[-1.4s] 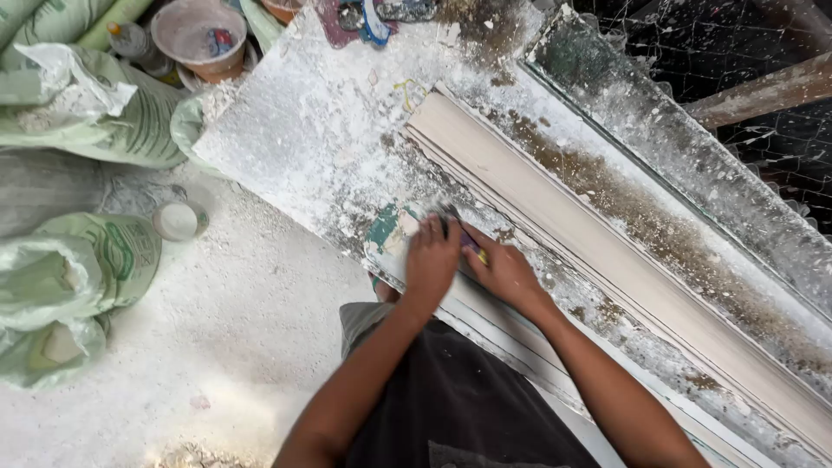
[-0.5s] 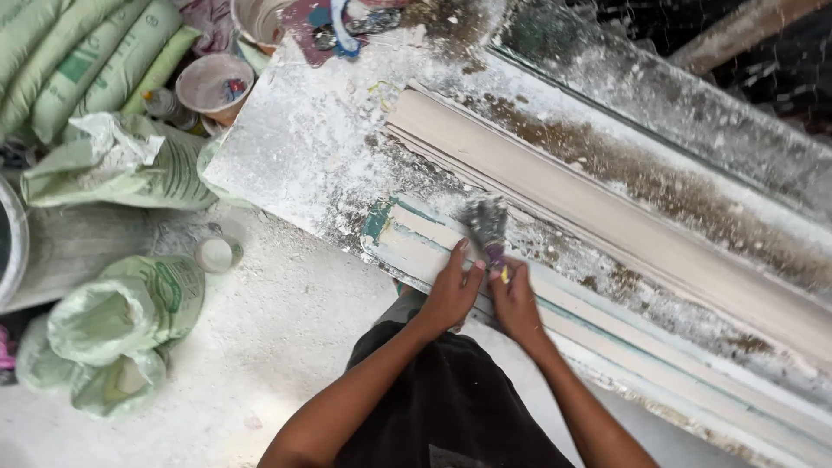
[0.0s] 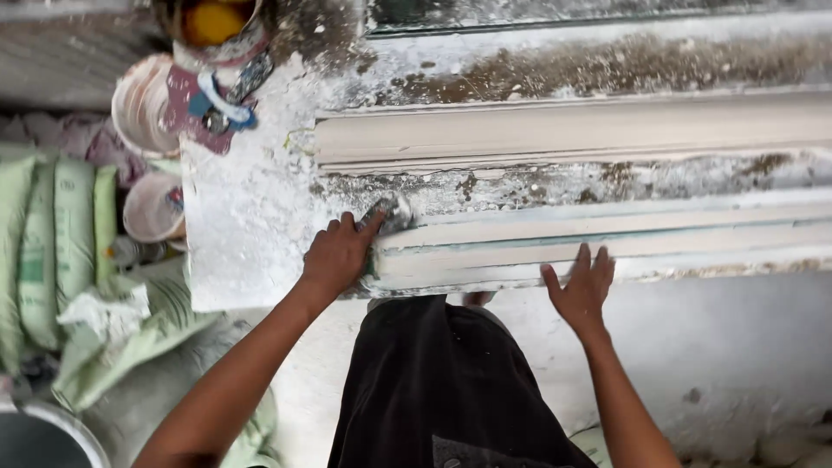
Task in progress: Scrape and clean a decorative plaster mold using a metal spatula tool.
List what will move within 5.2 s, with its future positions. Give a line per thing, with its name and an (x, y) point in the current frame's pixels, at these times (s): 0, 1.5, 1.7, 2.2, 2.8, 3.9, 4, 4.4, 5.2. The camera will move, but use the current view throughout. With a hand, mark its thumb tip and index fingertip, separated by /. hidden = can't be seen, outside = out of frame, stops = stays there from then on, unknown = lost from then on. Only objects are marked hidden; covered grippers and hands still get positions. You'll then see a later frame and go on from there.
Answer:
metal spatula with purple handle: (378, 218) (413, 222) (382, 224) (409, 226) (366, 216) (377, 224) (432, 220) (447, 226) (551, 224)
left hand: (358, 244)/(379, 211) (381, 225)/(427, 231) (355, 223)/(403, 231) (379, 228)/(426, 232) (324, 219)/(387, 223) (345, 228)/(394, 234) (406, 230)/(445, 231) (428, 234)/(456, 238) (540, 234)/(557, 235)
right hand: (545, 271)/(586, 248) (515, 270)/(577, 252) stops

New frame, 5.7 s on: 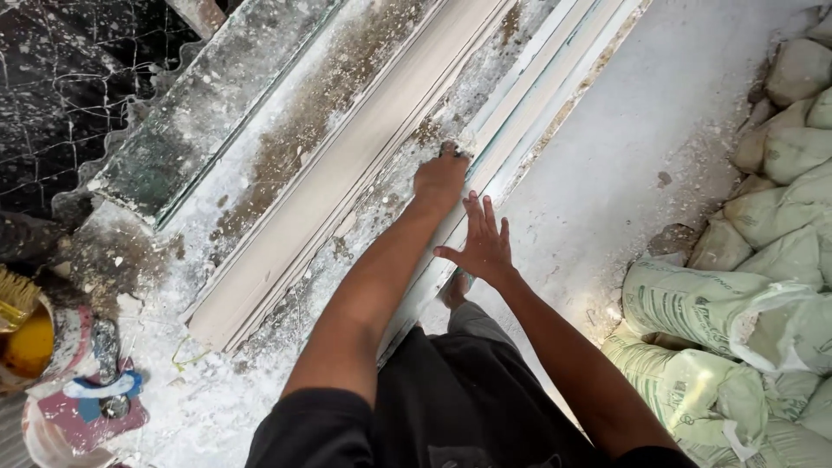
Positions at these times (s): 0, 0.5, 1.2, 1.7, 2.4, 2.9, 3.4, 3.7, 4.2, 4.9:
metal spatula with purple handle: (450, 159) (309, 353) (337, 308) (331, 300) (368, 258) (484, 123) (455, 215) (516, 138) (523, 126) (552, 103)
left hand: (448, 177)/(457, 172) (291, 386)/(328, 345) (342, 325)/(344, 296) (342, 302)/(335, 302) (381, 254)/(375, 257) (490, 125)/(484, 128) (445, 239)/(470, 202) (511, 157)/(529, 140) (519, 148)/(536, 128) (547, 118)/(559, 108)
right hand: (432, 256)/(468, 198) (463, 185)/(484, 162) (473, 189)/(491, 166) (473, 191)/(491, 166) (474, 195)/(492, 170) (495, 213)/(502, 179) (582, 92)/(601, 66) (587, 89)/(603, 65) (596, 84)/(607, 67) (602, 92)/(605, 76)

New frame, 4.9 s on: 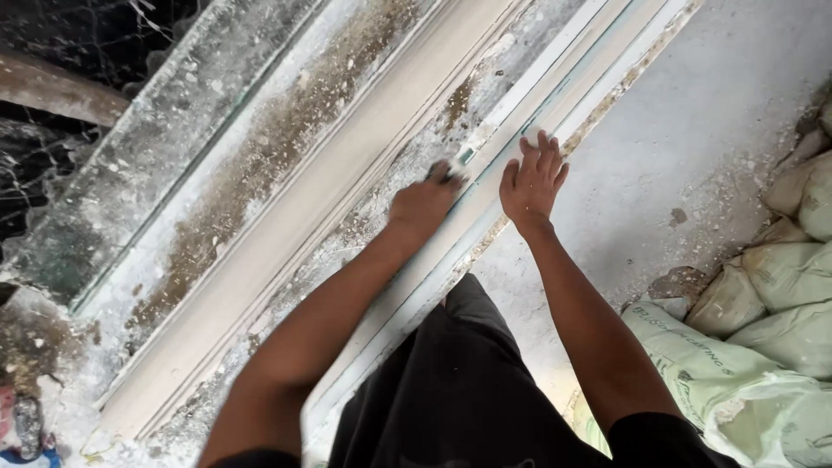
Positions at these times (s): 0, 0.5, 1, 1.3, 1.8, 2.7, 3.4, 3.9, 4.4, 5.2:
metal spatula with purple handle: (445, 179) (499, 134) (465, 168) (539, 88) (532, 100) (582, 58) (447, 172) (621, 4) (544, 123) (603, 88)
left hand: (434, 199)/(456, 185) (504, 150)/(508, 148) (465, 182)/(483, 170) (541, 98)/(553, 95) (531, 121)/(553, 101) (586, 75)/(585, 73) (462, 181)/(459, 179) (617, 17)/(610, 27) (536, 144)/(565, 120) (603, 101)/(619, 79)
right hand: (515, 164)/(524, 142) (536, 153)/(554, 130) (541, 146)/(558, 123) (533, 166)/(555, 136) (612, 82)/(631, 53) (623, 80)/(637, 55) (631, 71)/(647, 45) (645, 75)/(665, 49) (649, 66)/(665, 41) outside

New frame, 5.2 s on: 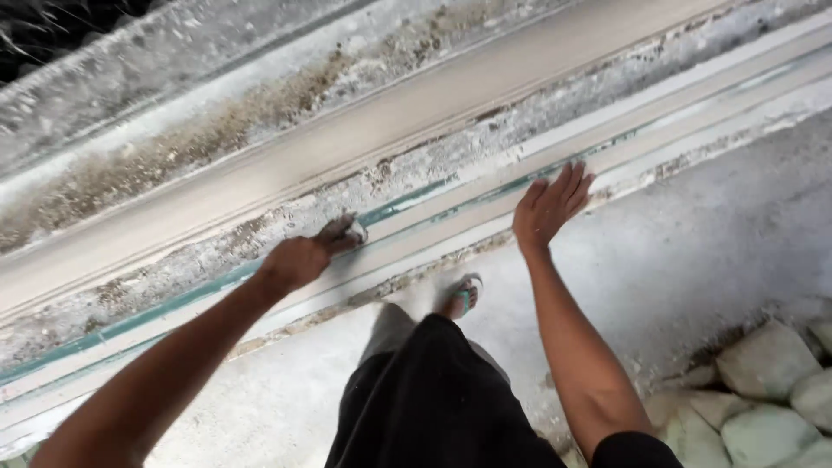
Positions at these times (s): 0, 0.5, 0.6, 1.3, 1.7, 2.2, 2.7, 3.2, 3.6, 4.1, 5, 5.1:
metal spatula with purple handle: (338, 238) (412, 217) (371, 236) (452, 197) (573, 164) (686, 118) (576, 164) (530, 199) (758, 107) (696, 141) (806, 71) (797, 79)
left hand: (328, 250)/(365, 235) (399, 229)/(436, 218) (362, 257)/(395, 236) (441, 213)/(476, 206) (578, 179)/(593, 169) (670, 136)/(686, 134) (560, 178)/(599, 173) (521, 218)/(548, 207) (751, 123)/(757, 120) (686, 165)/(706, 152) (798, 93)/(802, 89) (787, 99)/(800, 91)
right hand: (547, 177)/(572, 161) (550, 186)/(570, 165) (552, 186)/(576, 167) (565, 196)/(592, 176) (567, 210)/(595, 189) (582, 219)/(606, 196) (695, 154)/(750, 140) (702, 186)/(735, 154) (766, 191)/(760, 172) outside outside outside

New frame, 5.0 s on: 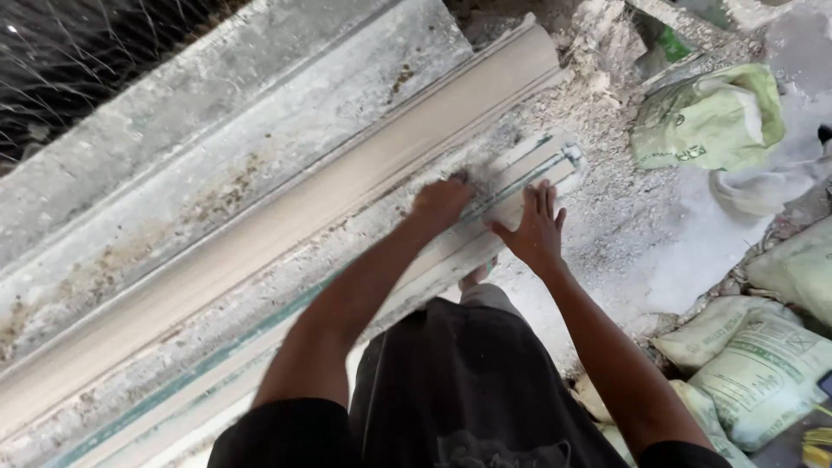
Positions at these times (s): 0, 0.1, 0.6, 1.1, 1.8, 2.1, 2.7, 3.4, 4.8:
metal spatula with purple handle: (460, 187) (447, 197) (492, 180) (409, 223) (491, 170) (476, 188) (479, 200) (537, 103) (482, 147)
left hand: (454, 208)/(461, 202) (439, 215)/(453, 207) (483, 200)/(490, 194) (409, 241)/(427, 230) (486, 190)/(506, 173) (474, 208)/(489, 188) (480, 222)/(488, 195) (554, 110)/(547, 99) (499, 162)/(487, 124)
right hand: (487, 226)/(535, 183) (497, 224)/(529, 185) (514, 208)/(547, 179) (498, 214)/(528, 187) (501, 219)/(507, 200) (498, 211)/(526, 185) (530, 158)/(522, 163) (563, 90)/(545, 111) (516, 98)/(511, 128)

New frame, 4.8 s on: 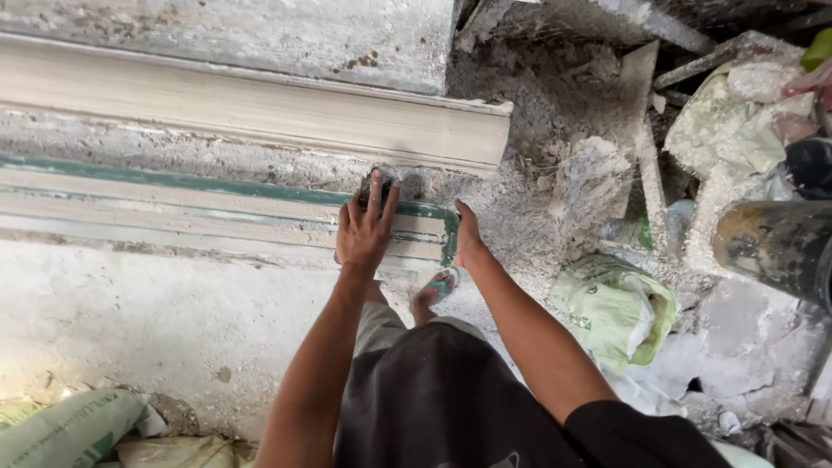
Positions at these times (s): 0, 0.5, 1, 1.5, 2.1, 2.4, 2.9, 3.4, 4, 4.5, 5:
metal spatula with purple handle: (376, 195) (275, 274) (170, 317) outside outside outside outside outside outside outside outside
left hand: (376, 219)/(395, 184) (284, 296)/(282, 258) (168, 332)/(169, 311) outside outside outside outside outside outside outside outside
right hand: (457, 200)/(430, 214) (467, 230)/(469, 244) (206, 321)/(215, 315) outside/(19, 264) outside outside outside outside outside outside outside

